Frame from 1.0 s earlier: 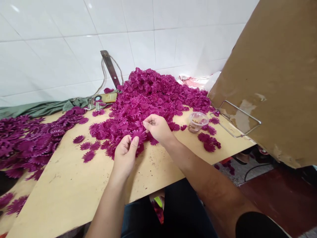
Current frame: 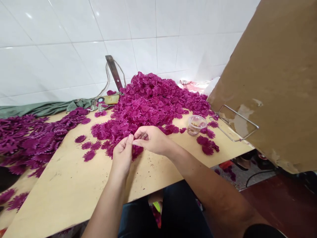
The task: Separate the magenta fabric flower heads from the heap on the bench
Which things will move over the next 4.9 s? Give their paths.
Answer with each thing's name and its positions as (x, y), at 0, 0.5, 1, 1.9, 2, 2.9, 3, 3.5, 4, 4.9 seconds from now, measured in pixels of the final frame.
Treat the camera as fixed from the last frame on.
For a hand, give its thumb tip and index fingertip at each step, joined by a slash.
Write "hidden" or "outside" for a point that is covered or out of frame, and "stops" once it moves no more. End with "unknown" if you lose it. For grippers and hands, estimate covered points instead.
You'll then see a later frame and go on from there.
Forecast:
stack of magenta fabric flower heads: (133, 139) (134, 132) (134, 134) (133, 136) (134, 134) (124, 136) (125, 137) (123, 134) (142, 132) (63, 144)
magenta fabric flower head: hidden hidden hidden hidden hidden (144, 124) (141, 130) (140, 133) (142, 129) hidden
left hand: (134, 134)/(134, 144) (138, 135)/(133, 142) (135, 137)/(128, 144) (135, 138)/(131, 139) (136, 136)/(133, 141) (126, 136)/(126, 137) (130, 138)/(128, 136) (127, 134)/(126, 131) (142, 133)/(142, 125) (67, 130)/(72, 124)
right hand: (132, 143)/(133, 142) (141, 116)/(140, 119) (141, 126)/(140, 125) (155, 117)/(151, 114) (141, 125)/(140, 124) (143, 122)/(148, 123) (139, 129)/(144, 127) (134, 137)/(140, 131) (136, 129)/(144, 131) (156, 124)/(157, 121)

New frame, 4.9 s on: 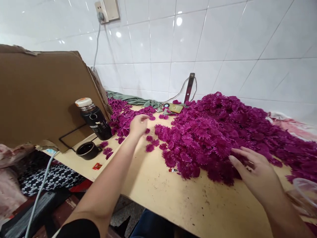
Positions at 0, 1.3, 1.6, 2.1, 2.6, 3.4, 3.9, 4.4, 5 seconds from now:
stack of magenta fabric flower heads: (140, 130) (157, 118) stops
left hand: (148, 121)/(151, 118) (187, 156)/(191, 149) (203, 166)/(199, 157) (212, 174)/(205, 165) (205, 178)/(204, 173) (204, 182)/(204, 178) (211, 188)/(212, 189) (212, 193)/(214, 195) (214, 192)/(215, 195)
right hand: (231, 157)/(229, 153) (192, 155)/(195, 149) (200, 157)/(201, 154) (304, 175)/(304, 166) outside/(299, 191) outside/(310, 199) outside/(300, 200) outside outside

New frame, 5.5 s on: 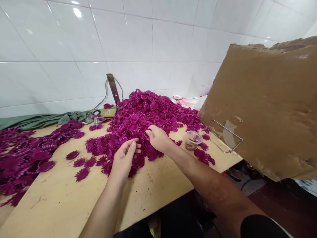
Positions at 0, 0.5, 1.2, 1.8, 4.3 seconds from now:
left hand: (139, 142)/(140, 140) (141, 144)/(141, 133) (135, 141)/(132, 151) (130, 143)/(132, 153) unknown
right hand: (147, 131)/(146, 136) (137, 135)/(142, 141) (134, 138)/(135, 138) (134, 140)/(133, 144) (140, 120)/(129, 124)

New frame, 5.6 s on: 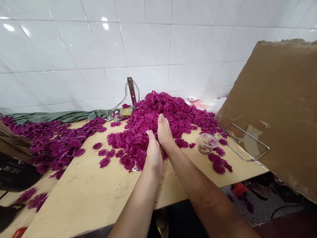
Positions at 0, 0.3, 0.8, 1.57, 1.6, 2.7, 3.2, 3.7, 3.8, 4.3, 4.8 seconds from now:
left hand: (147, 128)/(162, 122) (136, 129)/(152, 127) (141, 130)/(150, 128) (157, 138)/(155, 133) (157, 138)/(154, 133) (152, 139)/(151, 141) (149, 137)/(149, 147) (147, 137)/(141, 132) (148, 138)/(146, 133) (157, 141)/(157, 137) (161, 140)/(157, 138)
right hand: (159, 114)/(154, 112) (149, 135)/(145, 130) (156, 140)/(154, 137) (157, 135)/(154, 131) (157, 136)/(154, 130) (151, 141)/(152, 138) (150, 143)/(150, 142) (157, 135)/(159, 139) (159, 135)/(162, 140) (157, 134)/(158, 142) (157, 137)/(158, 143)

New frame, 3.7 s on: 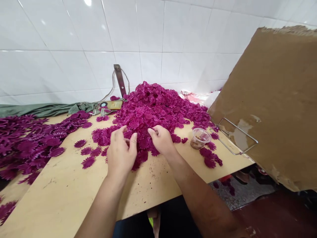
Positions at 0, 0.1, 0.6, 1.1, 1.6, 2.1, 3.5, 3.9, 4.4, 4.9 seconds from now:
magenta fabric flower head: hidden hidden (148, 135) (149, 136) (145, 137) (140, 137) (134, 145) stops
left hand: (136, 134)/(129, 128) (137, 135)/(135, 130) (148, 138)/(147, 133) (151, 137)/(148, 134) (146, 138)/(145, 138) (142, 137)/(140, 140) (135, 144)/(133, 145) (136, 145)/(134, 143) (134, 145)/(132, 142) (133, 143)/(130, 145)
right hand: (148, 131)/(150, 136) (150, 130)/(153, 137) (147, 131)/(148, 139) (147, 134)/(148, 140) (146, 135)/(146, 141) (139, 142)/(143, 141) (137, 144)/(140, 147) (130, 145)/(137, 147) (135, 144)/(136, 146) (134, 146)/(141, 152)

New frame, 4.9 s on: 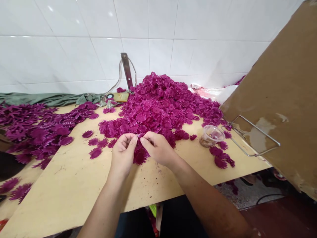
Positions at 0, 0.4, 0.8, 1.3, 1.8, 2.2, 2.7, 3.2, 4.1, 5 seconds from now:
magenta fabric flower head: (139, 138) (139, 137) (140, 139) (144, 135) (145, 135) (145, 135) (146, 135) (143, 136) (145, 132) (149, 122)
left hand: (141, 137)/(137, 138) (140, 136)/(138, 131) (147, 138)/(143, 138) (145, 135)/(145, 132) (146, 135)/(144, 130) (145, 136)/(145, 132) (145, 138)/(143, 133) (142, 135)/(139, 133) unknown
right hand: (141, 140)/(148, 147) (141, 141)/(144, 146) (139, 144)/(141, 139) (143, 137)/(142, 132) (142, 140)/(141, 134) (144, 138)/(146, 134) (143, 137)/(144, 135) (141, 139)/(139, 136) (145, 132)/(147, 138) (147, 129)/(147, 129)

